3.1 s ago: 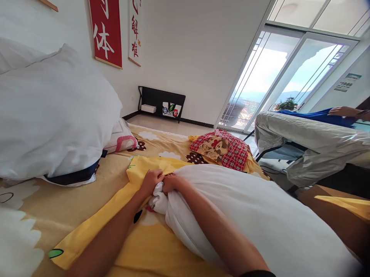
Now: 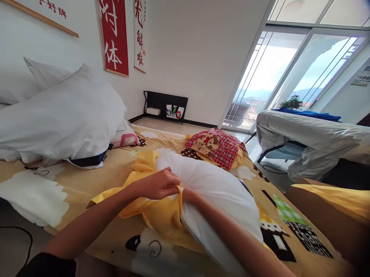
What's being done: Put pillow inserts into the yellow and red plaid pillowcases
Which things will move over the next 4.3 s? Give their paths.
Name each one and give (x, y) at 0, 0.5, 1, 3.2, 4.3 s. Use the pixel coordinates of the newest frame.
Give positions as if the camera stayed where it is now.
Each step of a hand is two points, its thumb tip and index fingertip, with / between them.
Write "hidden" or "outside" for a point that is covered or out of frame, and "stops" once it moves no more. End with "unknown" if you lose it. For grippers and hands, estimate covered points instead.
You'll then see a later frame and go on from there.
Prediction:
yellow pillowcase: (147, 208) (148, 208) (138, 206) (170, 145) (164, 150)
white pillow insert with navy band: (217, 204) (207, 204) (207, 208) (241, 198) (220, 186)
left hand: (180, 187)/(168, 191) (173, 192)/(163, 196) (162, 160)/(160, 157) (191, 151)/(194, 150) (206, 169)/(205, 170)
right hand: (159, 193)/(158, 193) (186, 153)/(186, 152) (180, 176)/(179, 171) (186, 157)/(182, 151) (211, 165)/(206, 161)

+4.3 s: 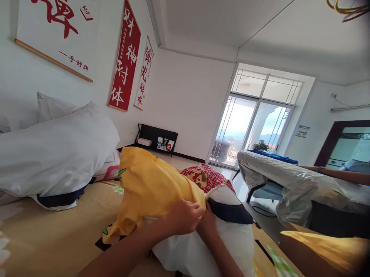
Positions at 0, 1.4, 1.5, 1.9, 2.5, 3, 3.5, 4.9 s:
yellow pillowcase: (153, 189) (157, 197) (157, 198) (158, 201) (158, 204) (153, 203) (156, 198) (161, 188)
white pillow insert with navy band: (211, 235) (214, 197) (212, 198) (222, 199) (218, 206) (215, 204) (216, 201) (206, 201)
left hand: (196, 212)/(194, 213) (145, 182)/(143, 170) (147, 180)/(144, 172) (137, 188)/(134, 182) (136, 179)/(135, 177) (127, 171)/(125, 168) (128, 168)/(130, 175) (137, 173)/(133, 181)
right hand: (200, 207)/(195, 202) (185, 186)/(186, 196) (184, 187)/(184, 196) (193, 192)/(191, 185) (177, 179)/(181, 188) (158, 173)/(166, 180) (172, 165)/(181, 174) (146, 194)/(145, 187)

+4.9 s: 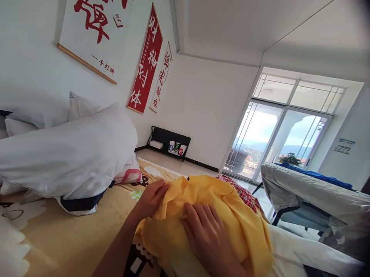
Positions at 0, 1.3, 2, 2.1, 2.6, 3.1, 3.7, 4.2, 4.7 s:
yellow pillowcase: (202, 212) (205, 216) (206, 217) (208, 216) (194, 218) (192, 222) stops
white pillow insert with navy band: (292, 254) (288, 249) (283, 243) (285, 241) (279, 234) (277, 233) (282, 236) (288, 240) (288, 235)
left hand: (169, 185)/(163, 196) (165, 202)/(163, 197) (158, 193)/(163, 197) (149, 191)/(159, 189) (153, 176)/(155, 181) (161, 183)/(161, 182) (154, 182)/(151, 176) (162, 196)/(155, 194) (167, 203)/(166, 200)
right hand: (186, 219)/(182, 208) (177, 201)/(175, 200) (170, 202)/(169, 207) (174, 195)/(172, 199) (169, 184)/(171, 186) (166, 192)/(160, 190) (180, 183)/(182, 188) (199, 178)/(193, 182) (208, 173)/(202, 176)

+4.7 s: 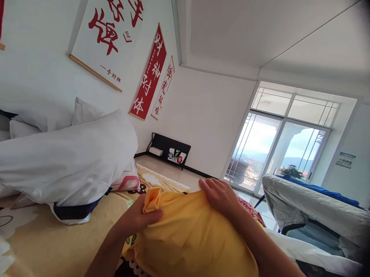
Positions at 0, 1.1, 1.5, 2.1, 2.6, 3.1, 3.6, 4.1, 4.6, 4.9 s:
yellow pillowcase: (191, 235) (196, 226) (196, 226) (189, 229) (189, 234) (198, 239) (196, 244) (193, 236) (189, 236) (190, 232)
white pillow insert with navy band: (295, 254) (287, 253) (303, 250) (286, 248) (289, 255) (284, 257) (278, 257) (281, 254) (286, 258) (305, 275)
left hand: (166, 213)/(166, 209) (167, 202)/(158, 202) (165, 209)/(171, 194) (162, 199)/(159, 198) (146, 196)/(153, 191) (161, 220)/(158, 223) (148, 193)/(151, 188) (152, 202)/(150, 203) (154, 203)/(155, 195) (143, 187)/(137, 184)
right hand: (209, 183)/(202, 185) (212, 182)/(216, 192) (212, 188)/(215, 199) (197, 200)/(189, 176) (175, 197)/(172, 196) (176, 195)/(180, 197) (173, 193)/(171, 194) (180, 185)/(175, 186) (174, 190)/(180, 195) (219, 222)/(208, 203)

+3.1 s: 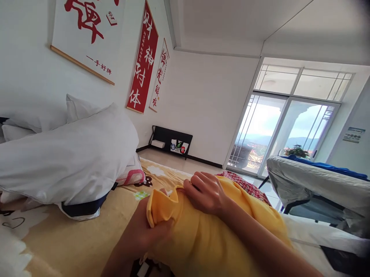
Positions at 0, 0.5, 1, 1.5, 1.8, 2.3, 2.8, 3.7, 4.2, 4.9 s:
yellow pillowcase: (208, 231) (207, 236) (203, 228) (198, 228) (199, 223) (201, 213) (188, 219) (197, 222) (185, 229) (192, 224)
white pillow insert with navy band: (309, 246) (302, 247) (307, 244) (312, 248) (331, 263) outside outside outside outside outside
left hand: (168, 214)/(164, 217) (152, 187)/(154, 181) (156, 196)/(154, 197) (158, 198)/(158, 189) (146, 182)/(139, 179) (152, 162)/(145, 161) (166, 161)/(159, 159) (144, 158)/(141, 154) (124, 169)/(117, 161) (126, 164)/(124, 157)
right hand: (182, 187)/(186, 189) (178, 186)/(176, 187) (185, 176)/(179, 178) (179, 182)/(186, 187) (229, 211)/(215, 192) (258, 199)/(256, 199) (286, 233)/(284, 240) (333, 244)/(309, 238) unknown

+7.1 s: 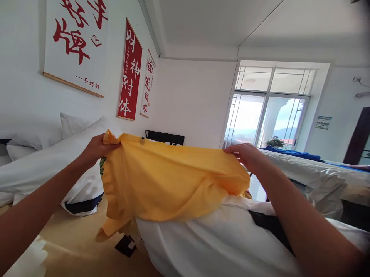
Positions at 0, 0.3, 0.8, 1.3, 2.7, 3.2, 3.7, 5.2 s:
yellow pillowcase: (168, 181) (168, 174) (166, 183) (162, 180) (147, 203) (150, 209) (152, 213) (141, 229)
white pillow insert with navy band: (223, 239) (228, 238) (216, 233) (200, 231) (188, 189) (194, 204) (200, 221) (196, 211)
left hand: (124, 144)/(120, 141) (131, 135)/(127, 129) (122, 141)/(119, 138) (125, 144)/(121, 145) (170, 234)/(173, 231) (178, 213)/(176, 215) (189, 225)/(188, 222) (124, 246)/(125, 253)
right hand: (225, 150)/(227, 151) (228, 157)/(229, 160) (221, 163)/(231, 169) (220, 159)/(220, 162) (176, 190)/(170, 189) unknown

